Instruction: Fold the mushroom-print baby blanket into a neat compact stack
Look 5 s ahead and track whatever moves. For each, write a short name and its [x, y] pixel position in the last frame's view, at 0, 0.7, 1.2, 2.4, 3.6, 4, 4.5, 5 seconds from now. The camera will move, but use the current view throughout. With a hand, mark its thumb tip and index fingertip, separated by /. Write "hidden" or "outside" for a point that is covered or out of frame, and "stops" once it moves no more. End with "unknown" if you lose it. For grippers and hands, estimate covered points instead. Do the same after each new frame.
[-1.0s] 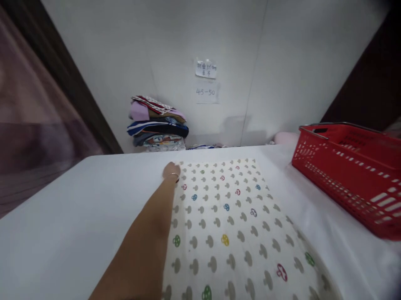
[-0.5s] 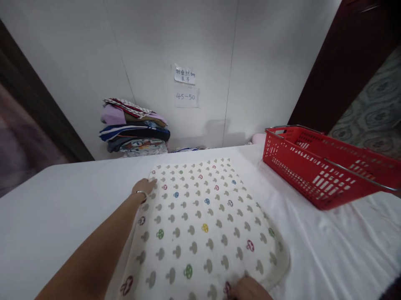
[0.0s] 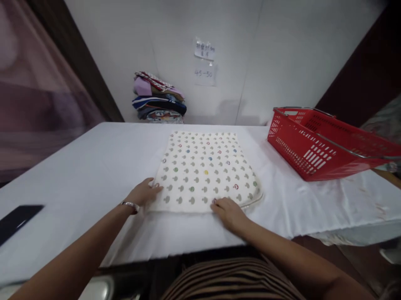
cream mushroom-print baby blanket: [206, 165] [211, 169] stops
left hand: [162, 186]/[154, 179] [155, 204]/[149, 196] [164, 205]/[158, 194] [172, 208]/[179, 203] [170, 215]/[177, 209] [168, 215]/[173, 211] [170, 211]/[173, 210] [171, 213]/[173, 215]
right hand: [217, 210]/[210, 207] [204, 211]/[197, 207] [203, 207]/[195, 205] [201, 206]/[200, 206] [203, 216]/[201, 216] [207, 211]/[201, 212] [204, 210]/[201, 211] [203, 208]/[200, 209]

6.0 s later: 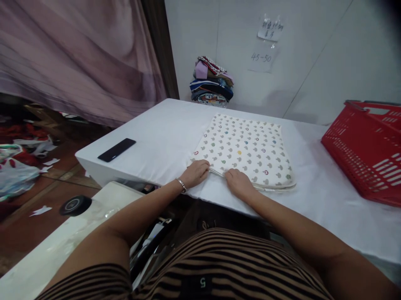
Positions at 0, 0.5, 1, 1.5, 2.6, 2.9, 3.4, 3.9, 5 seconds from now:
left hand: [208, 172]/[209, 172] [202, 171]/[205, 172] [196, 168]/[200, 167] [191, 165]/[196, 165] [187, 169]/[188, 169] [187, 164]/[188, 165] [187, 165]/[187, 163] [187, 167]/[185, 166] [184, 169]/[186, 165]

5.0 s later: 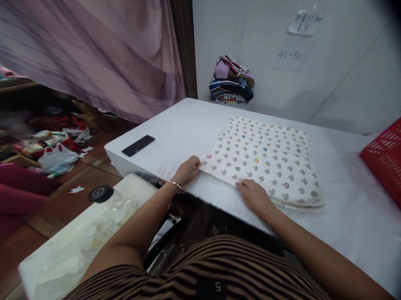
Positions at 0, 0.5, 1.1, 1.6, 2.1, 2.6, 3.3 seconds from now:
cream mushroom-print baby blanket: [263, 156] [261, 153] [260, 149] [257, 149] [259, 149] [257, 153] [255, 155]
left hand: [198, 170]/[200, 167] [214, 171]/[218, 165] [221, 183]/[226, 169] [219, 182]/[225, 168] unknown
right hand: [242, 190]/[237, 187] [237, 188]/[236, 187] [278, 205]/[273, 194] [297, 212]/[295, 197] [295, 190]/[293, 177] [288, 178]/[291, 170] [283, 162]/[288, 156]

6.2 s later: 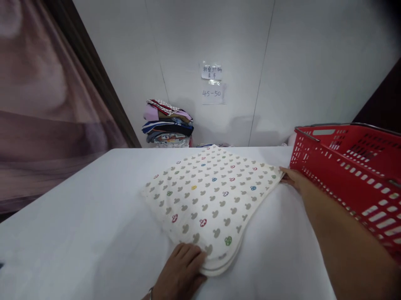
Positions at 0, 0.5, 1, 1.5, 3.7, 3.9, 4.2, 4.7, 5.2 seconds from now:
cream mushroom-print baby blanket: [210, 190] [210, 190] [203, 222] [203, 229] [216, 211] [215, 214] [210, 222] [209, 230] [203, 231]
left hand: [205, 276]/[209, 259] [187, 267]/[200, 263] [108, 299]/[124, 289] outside/[114, 283] [146, 223]/[145, 219] [140, 239]/[140, 229] [129, 252]/[129, 244] [131, 262]/[134, 260] [127, 262]/[136, 262]
right hand: [278, 170]/[278, 170] [281, 177]/[280, 174] [316, 271]/[309, 248] [305, 268]/[299, 241] [287, 224]/[291, 220] [293, 244]/[296, 232] [289, 256]/[286, 235] [137, 274]/[139, 276] [129, 272]/[131, 277]

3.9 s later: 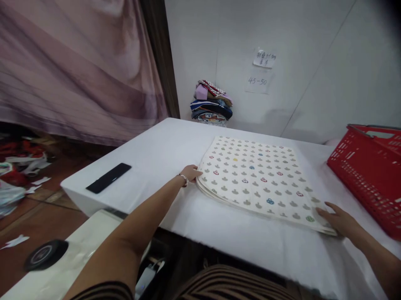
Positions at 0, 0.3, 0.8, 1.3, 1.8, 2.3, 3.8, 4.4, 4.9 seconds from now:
left hand: [203, 174]/[199, 170] [199, 177]/[195, 175] [201, 182]/[200, 183] [199, 182]/[201, 185] [199, 183]/[201, 184] [200, 184]/[200, 186] [200, 184]/[201, 183] [199, 185]/[200, 184] [201, 178]/[199, 185]
right hand: [317, 207]/[320, 203] [312, 210]/[312, 200] [209, 186]/[208, 190] [204, 185]/[203, 189] [200, 189]/[200, 188] [206, 183]/[203, 186] [204, 184]/[202, 188] [203, 186]/[202, 188] [202, 189]/[201, 192]

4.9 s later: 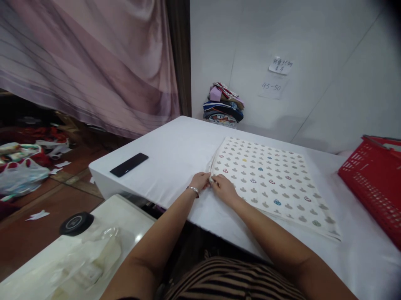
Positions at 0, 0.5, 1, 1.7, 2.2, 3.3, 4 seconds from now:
cream mushroom-print baby blanket: [265, 175] [265, 174] [262, 172] [259, 169] [257, 168] stops
right hand: [213, 182]/[211, 185] [219, 173]/[213, 173] [214, 165]/[210, 166] [213, 164]/[210, 165] [216, 162]/[213, 164] [216, 163]/[213, 162] [212, 165]/[206, 157]

